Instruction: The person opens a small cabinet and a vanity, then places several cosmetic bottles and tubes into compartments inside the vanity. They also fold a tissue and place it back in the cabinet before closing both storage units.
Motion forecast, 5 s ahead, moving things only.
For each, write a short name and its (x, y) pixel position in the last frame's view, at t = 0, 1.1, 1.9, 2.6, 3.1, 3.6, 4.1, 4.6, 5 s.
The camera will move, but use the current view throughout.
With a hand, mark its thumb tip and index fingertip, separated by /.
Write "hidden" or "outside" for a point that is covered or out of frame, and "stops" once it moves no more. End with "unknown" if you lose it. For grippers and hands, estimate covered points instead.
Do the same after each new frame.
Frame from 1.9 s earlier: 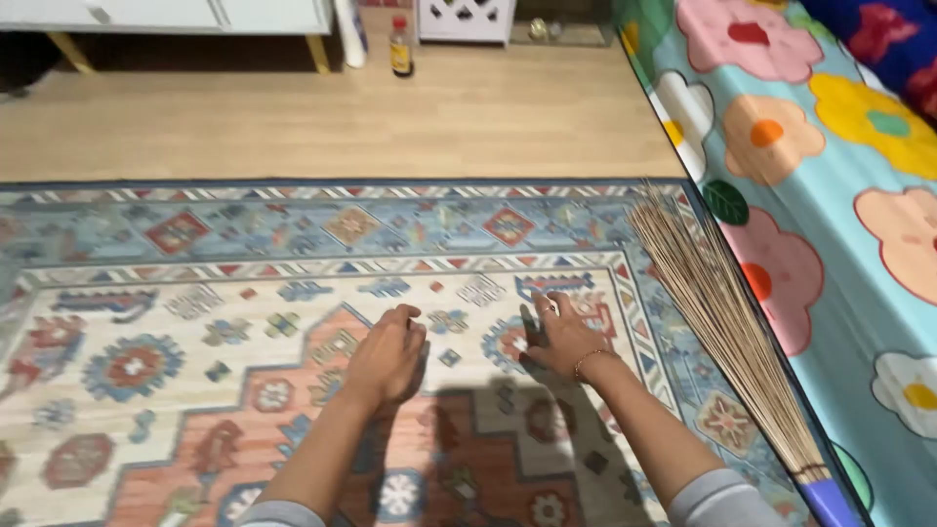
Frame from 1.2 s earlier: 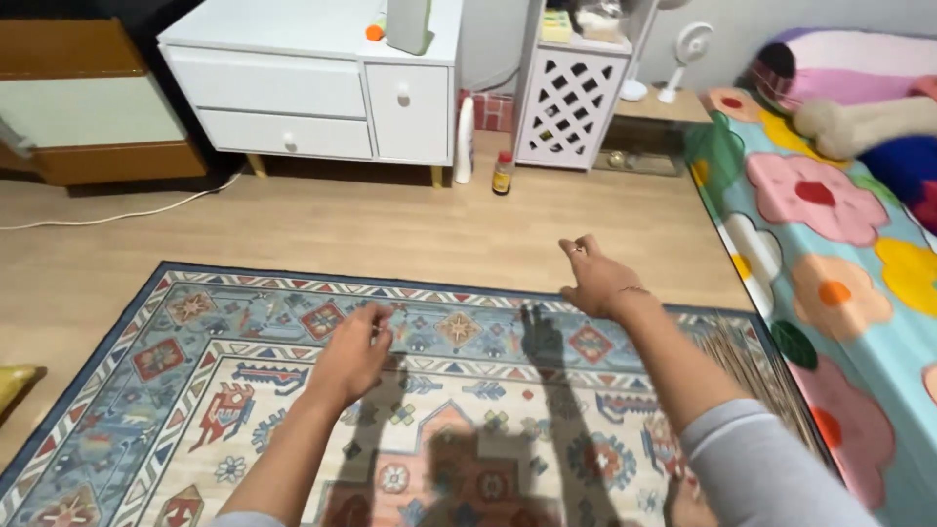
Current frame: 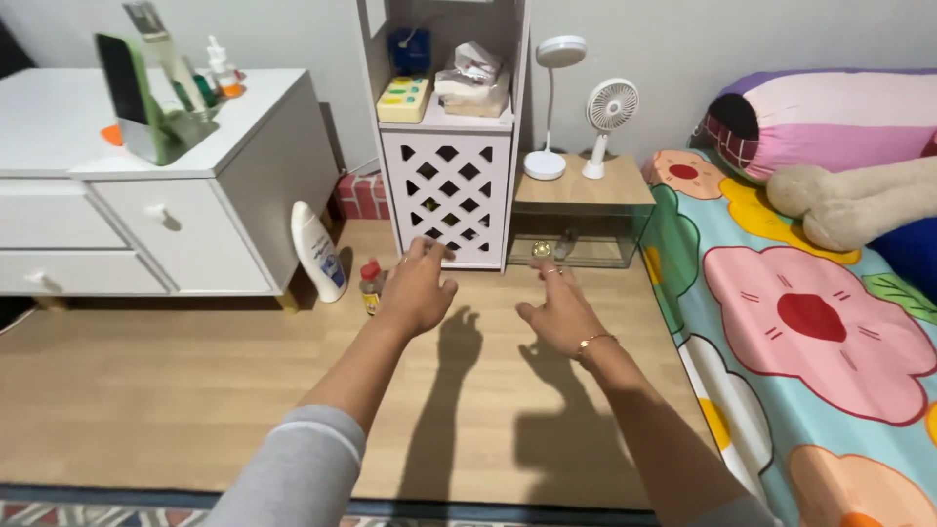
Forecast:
white lattice cabinet door: (448, 198) (448, 198) (448, 198) (473, 194) (469, 193) (460, 230) (492, 239) (525, 247) (547, 239)
left hand: (452, 284)/(451, 263) (373, 216)/(379, 195) (366, 250)/(370, 232) (416, 234)/(412, 202) (428, 221)/(402, 171) (414, 205)/(417, 180) (420, 205)/(422, 182) (422, 225)/(427, 212) (411, 233)/(414, 220)
right hand: (521, 308)/(530, 266) (440, 199)/(453, 162) (424, 198)/(448, 171) (417, 203)/(436, 187) (436, 218)/(437, 206) (442, 162)/(457, 179) (480, 181)/(494, 192) (525, 211)/(538, 203) (564, 224)/(576, 212)

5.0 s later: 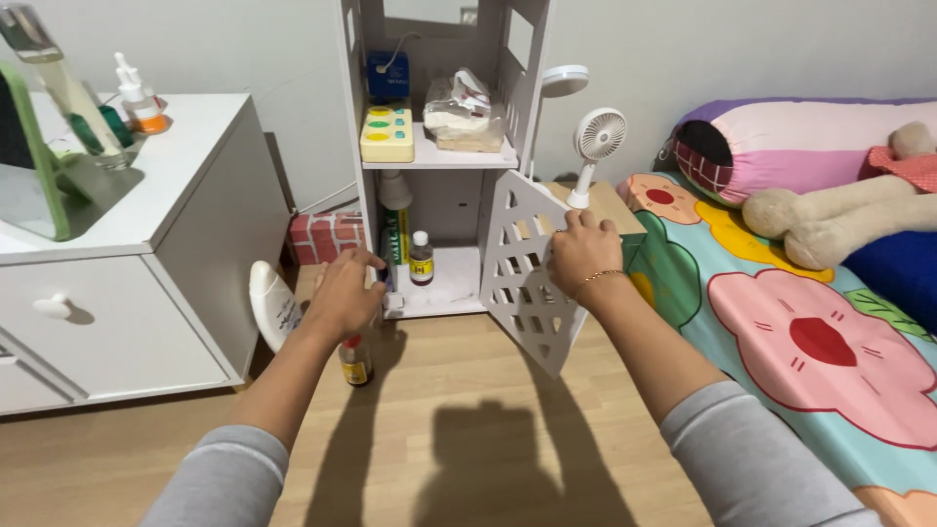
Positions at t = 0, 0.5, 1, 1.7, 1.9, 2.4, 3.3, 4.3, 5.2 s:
white lattice cabinet door: (533, 278) (528, 280) (531, 287) (493, 296) (452, 289) (441, 261) (474, 217) stops
white tissue sheet: (468, 91) (468, 91) (468, 91) (468, 91) (468, 91) (468, 91) (454, 57) (567, 85) (580, 203)
left hand: (383, 287)/(385, 270) (379, 287)/(381, 272) (370, 286)/(372, 273) (375, 282)/(380, 267) (381, 252)/(394, 247) (437, 227)/(433, 190) (438, 162)/(431, 129) (479, 158)/(465, 131) (560, 180)/(553, 189)
right hand: (554, 262)/(563, 247) (544, 259)/(550, 239) (526, 262)/(527, 227) (481, 234)/(496, 206) (455, 207)/(471, 194) (437, 163)/(455, 144) (452, 108)/(450, 55) (588, 99)/(620, 44) (588, 182)/(586, 162)

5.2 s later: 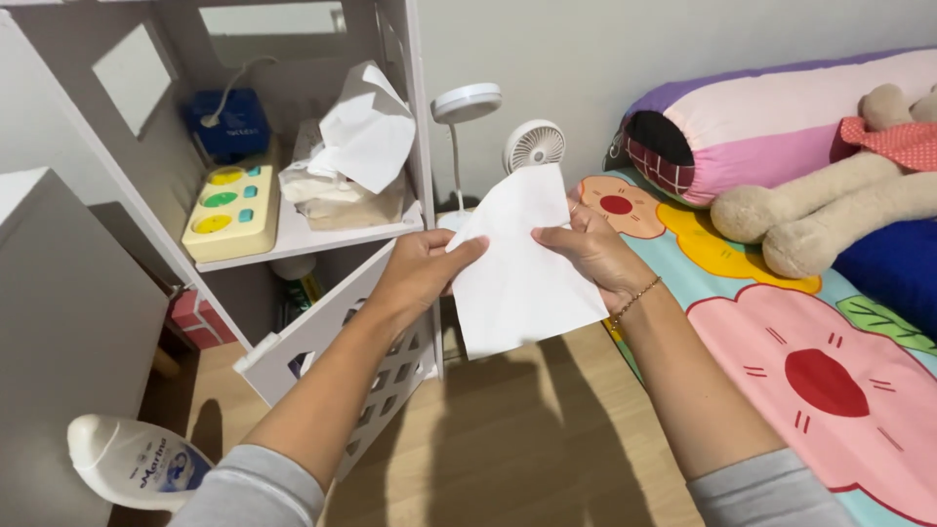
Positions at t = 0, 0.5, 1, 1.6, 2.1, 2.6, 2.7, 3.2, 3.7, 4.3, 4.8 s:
white tissue sheet: (520, 266) (505, 335) (509, 342) (505, 351) (509, 368) (500, 386) (500, 388) (466, 339) (423, 259) (327, 87) (375, 138)
left hand: (487, 246)/(483, 250) (452, 284)/(467, 291) (483, 323)/(482, 318) (505, 356)/(506, 364) (478, 344)/(496, 337) (487, 359)/(489, 357) (487, 362)/(489, 359) (448, 319)/(453, 312) (375, 256)/(378, 250) (287, 115)/(298, 87) (374, 164)/(366, 167)
right hand: (524, 242)/(521, 210) (550, 310)/(543, 321) (542, 282)/(525, 274) (506, 338)/(497, 315) (521, 351)/(516, 352) (520, 345)/(494, 344) (524, 325)/(495, 326) (481, 321)/(479, 313) (458, 229)/(475, 209) (423, 161)/(431, 102) (407, 231)/(381, 181)

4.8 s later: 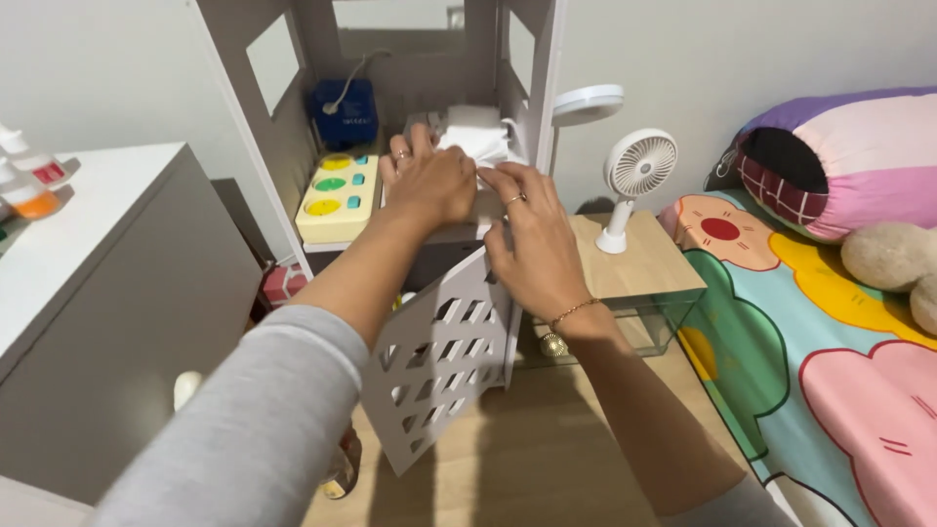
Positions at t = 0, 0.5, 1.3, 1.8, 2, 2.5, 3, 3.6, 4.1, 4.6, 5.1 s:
white lattice cabinet door: (442, 356) (442, 356) (427, 327) (425, 317) stops
clear bottle with translucent cap: (580, 335) (580, 335) (580, 335) (580, 335) (580, 335) (580, 335) (580, 335) (580, 335) (599, 338) (591, 329) (549, 322)
left hand: (471, 160)/(459, 163) (445, 281)/(419, 184) (352, 277)/(371, 253) (494, 340)/(494, 325) (524, 357)/(526, 342) (531, 389)/(535, 383) (546, 384)/(549, 370) (543, 386)/(550, 365) (549, 378)/(557, 357) (537, 366)/(546, 346) (549, 337)/(527, 295)
right hand: (499, 229)/(480, 177) (461, 290)/(463, 188) (528, 244)/(532, 190) (638, 288)/(655, 254) (665, 310)/(682, 291) (637, 366)/(641, 358) (585, 387)/(584, 373) (573, 380)/(574, 370) (600, 348)/(601, 331) (590, 318)/(602, 305) (540, 309)/(555, 275)

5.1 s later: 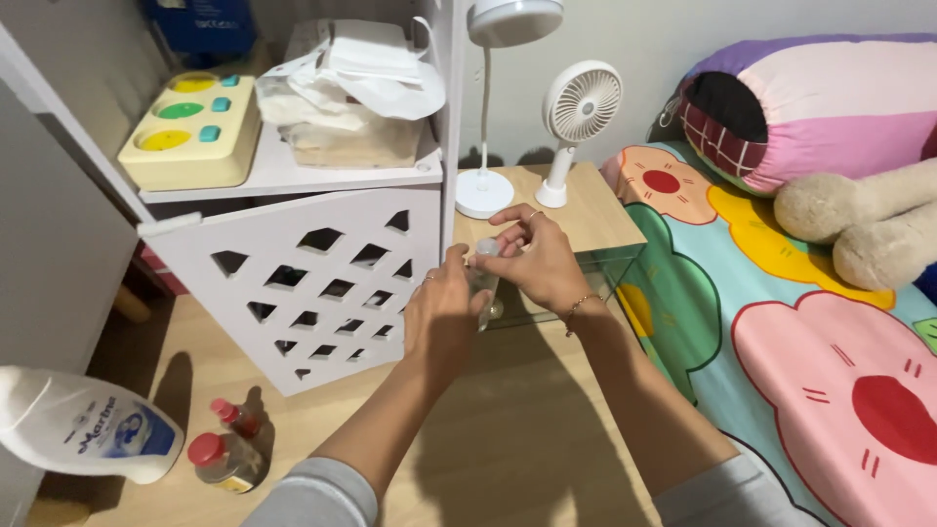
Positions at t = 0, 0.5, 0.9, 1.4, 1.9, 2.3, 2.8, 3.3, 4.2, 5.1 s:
clear bottle with translucent cap: (483, 278) (468, 302) (321, 303) outside outside outside outside stops
left hand: (485, 295)/(461, 250) (470, 313)/(454, 268) (334, 309)/(310, 251) outside outside outside outside (138, 267)/(140, 228) outside outside
right hand: (474, 265)/(491, 227) (479, 319)/(480, 286) (352, 318)/(346, 286) outside outside outside outside (207, 273)/(224, 271) outside outside

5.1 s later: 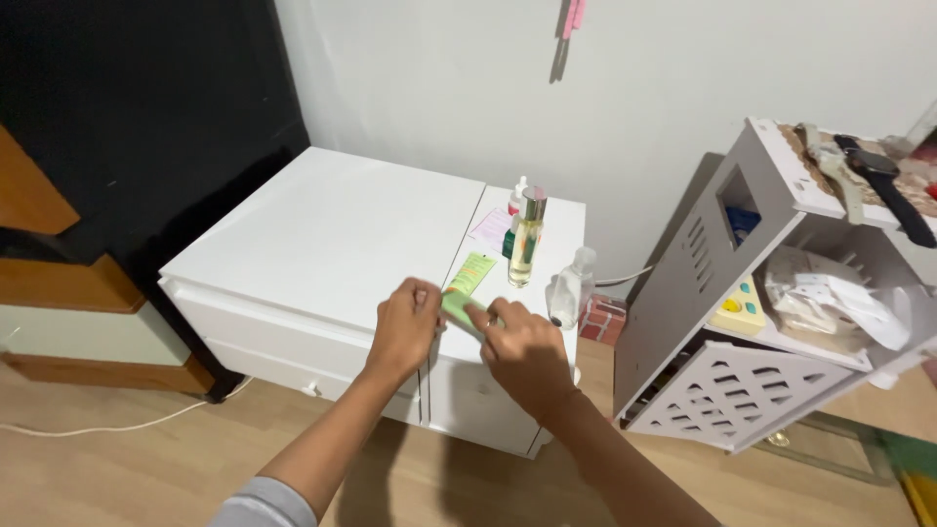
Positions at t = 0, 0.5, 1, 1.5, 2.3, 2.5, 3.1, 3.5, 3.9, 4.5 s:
green folding mirror: (466, 312) (494, 332) (492, 328) (492, 325) (485, 328) stops
small white vanity door with knob: (480, 403) (480, 403) (480, 403) (480, 403) (480, 403) (475, 399) (479, 468) (507, 473) (557, 476) (551, 469)
left hand: (439, 287)/(441, 300) (448, 354)/(446, 338) (448, 366)/(447, 357) (445, 360)/(452, 349) (436, 419)/(444, 375) (428, 428)/(436, 383) (446, 414)/(468, 396) (499, 429)/(507, 402) (544, 465)/(558, 433) (502, 387)/(519, 358)
right hand: (496, 322)/(475, 313) (486, 360)/(477, 349) (494, 367)/(480, 350) (494, 359)/(478, 346) (502, 424)/(500, 415) (488, 421)/(481, 384) (499, 400)/(531, 404) (515, 426)/(526, 388) (559, 431)/(550, 400) (560, 386)/(561, 367)

